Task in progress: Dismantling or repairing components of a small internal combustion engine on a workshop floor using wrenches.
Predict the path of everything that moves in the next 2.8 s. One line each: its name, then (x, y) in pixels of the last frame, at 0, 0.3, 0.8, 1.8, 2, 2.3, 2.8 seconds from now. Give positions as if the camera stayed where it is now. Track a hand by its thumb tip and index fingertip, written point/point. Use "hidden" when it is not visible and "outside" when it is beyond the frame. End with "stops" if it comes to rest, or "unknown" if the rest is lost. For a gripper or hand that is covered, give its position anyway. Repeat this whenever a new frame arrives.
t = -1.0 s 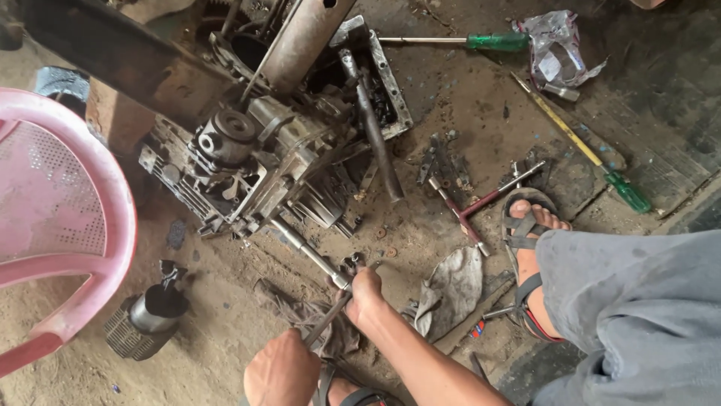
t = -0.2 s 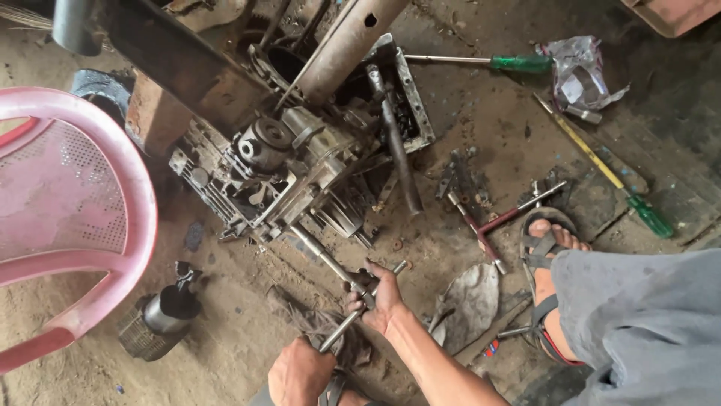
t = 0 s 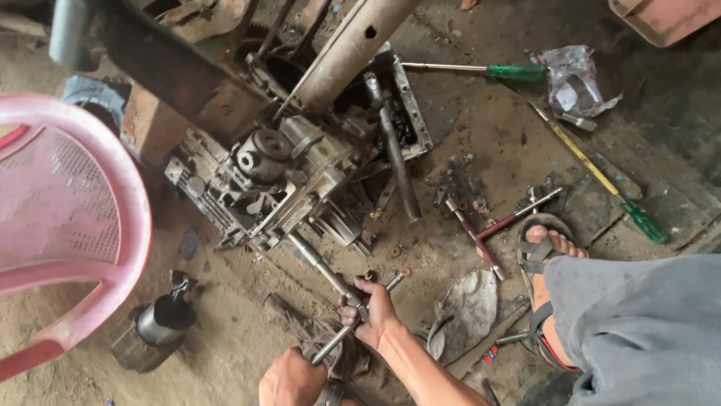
silver sliding T-handle socket wrench: (351, 298) (347, 299) (349, 297) (355, 289) (357, 289) (357, 283) (375, 291)
left hand: (315, 365)/(301, 366) (324, 366)/(308, 362) (315, 362)/(301, 353) (331, 354)/(320, 338) (338, 340)/(322, 333) (341, 336)/(330, 329) (360, 380)/(362, 365)
right hand: (356, 281)/(344, 287) (352, 287)/(345, 292) (351, 286)/(348, 290) (353, 278)/(346, 281) (353, 278)/(350, 282) (352, 279)/(352, 280) (371, 273)/(363, 279)

